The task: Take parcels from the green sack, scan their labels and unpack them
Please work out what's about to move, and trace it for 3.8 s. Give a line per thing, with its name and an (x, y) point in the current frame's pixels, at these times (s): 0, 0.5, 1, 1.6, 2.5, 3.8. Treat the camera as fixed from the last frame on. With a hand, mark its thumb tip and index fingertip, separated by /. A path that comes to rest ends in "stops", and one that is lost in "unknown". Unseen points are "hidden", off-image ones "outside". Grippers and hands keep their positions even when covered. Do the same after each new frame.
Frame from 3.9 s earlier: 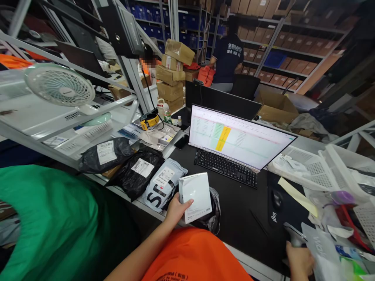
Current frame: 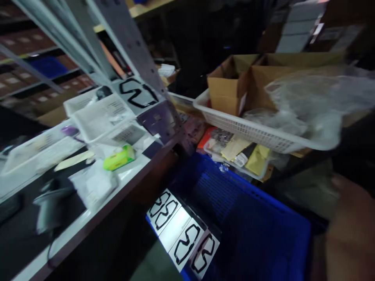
thin black knife: (32, 238) (32, 238) (32, 238) (28, 241) outside outside

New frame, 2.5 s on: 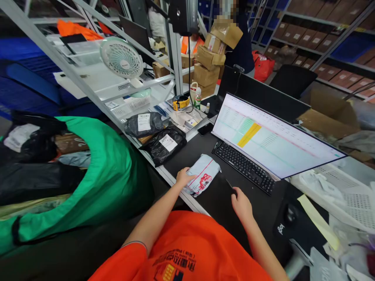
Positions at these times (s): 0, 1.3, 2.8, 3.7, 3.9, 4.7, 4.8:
light grey SF mailer bag: (202, 174) (203, 184) (198, 185) (199, 185) (201, 186) (204, 184) (205, 185)
thin black knife: (231, 187) (251, 201) (258, 210) stops
left hand: (197, 176)/(191, 170) (201, 181)/(204, 170) (201, 179)/(202, 181) (200, 186)/(208, 175) (202, 184)/(212, 177) (192, 173)/(198, 171) (189, 176)/(195, 175)
right hand: (234, 195)/(232, 189) (252, 209)/(254, 203) (204, 189)/(203, 183) (195, 195)/(198, 194) (196, 195)/(200, 195) (212, 202)/(212, 203) (217, 200)/(216, 201)

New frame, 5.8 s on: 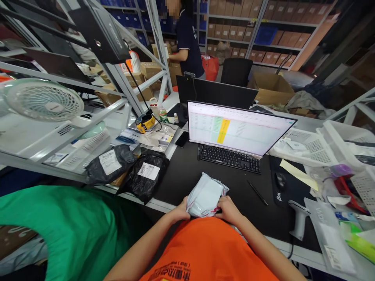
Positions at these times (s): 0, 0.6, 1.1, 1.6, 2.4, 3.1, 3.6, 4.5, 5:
light grey SF mailer bag: (206, 197) (210, 191) (208, 190) (207, 190) (210, 194) (225, 193) (239, 193) stops
glossy white box: hidden hidden hidden hidden hidden (221, 188) (207, 183) (207, 183) (211, 188)
grey barcode scanner: (299, 218) (299, 218) (299, 218) (299, 218) (299, 218) (299, 218) (301, 212) (266, 195) (293, 200)
left hand: (188, 217)/(190, 196) (197, 207)/(200, 193) (206, 199)/(213, 199) (199, 190)/(203, 188) (195, 197)/(195, 198) (211, 179)/(214, 188) (205, 191)/(200, 186) (209, 193)/(202, 188) (207, 194)/(204, 189)
right hand: (214, 215)/(219, 212) (200, 216)/(202, 212) (215, 207)/(212, 193) (215, 199)/(216, 184) (218, 196)/(221, 181) (234, 200)/(230, 193) (289, 207)/(290, 208) (260, 200)/(261, 199) (272, 203)/(285, 194)

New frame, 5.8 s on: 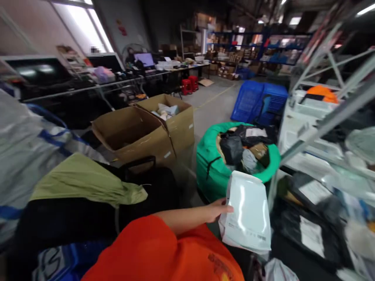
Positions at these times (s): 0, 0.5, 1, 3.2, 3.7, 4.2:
glossy white box: (247, 212) (173, 111) hidden hidden hidden hidden
left hand: (233, 211)/(236, 203) (170, 113)/(177, 115) (230, 131)/(228, 129) outside outside (287, 233)/(298, 228)

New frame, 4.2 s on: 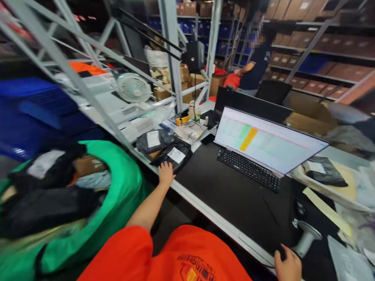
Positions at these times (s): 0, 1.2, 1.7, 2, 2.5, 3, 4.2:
thin black knife: (270, 210) (265, 196) (264, 195) (263, 195) (254, 186) stops
black mailer bag with white label: (174, 157) (216, 191) (214, 188) (218, 189) (212, 188) (210, 189) (215, 184)
left hand: (172, 172)/(171, 164) (207, 191)/(197, 183) (205, 193)/(198, 185) (211, 192)/(209, 181) (218, 195)/(220, 199) (212, 201)/(210, 199) (214, 196)/(209, 191)
right hand: (276, 250)/(279, 244) (261, 200)/(260, 203) (223, 186)/(220, 185) (269, 206)/(268, 206) (221, 184)/(217, 175) (229, 177)/(225, 176) (218, 170)/(214, 167)

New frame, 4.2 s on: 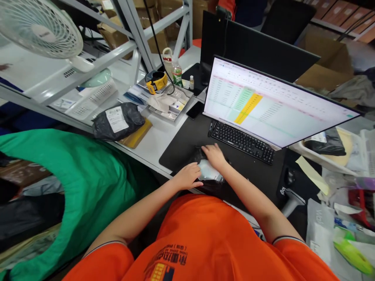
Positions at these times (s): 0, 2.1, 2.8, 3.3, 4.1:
black mailer bag with white label: (206, 168) (206, 183) (207, 175) (203, 167) (209, 159)
pastel Beauty product box: (209, 170) (201, 173) (275, 178) (240, 191) (248, 195)
small pale paper tag: hidden hidden (208, 157) (201, 138) (201, 138)
left hand: (205, 186)/(199, 179) (188, 181)/(192, 170) (191, 160)/(190, 159) (192, 162)/(193, 160) (224, 184)/(216, 168)
right hand: (209, 153)/(204, 149) (196, 156)/(195, 149) (288, 199)/(301, 177) (248, 216)/(257, 216) (273, 222)/(268, 224)

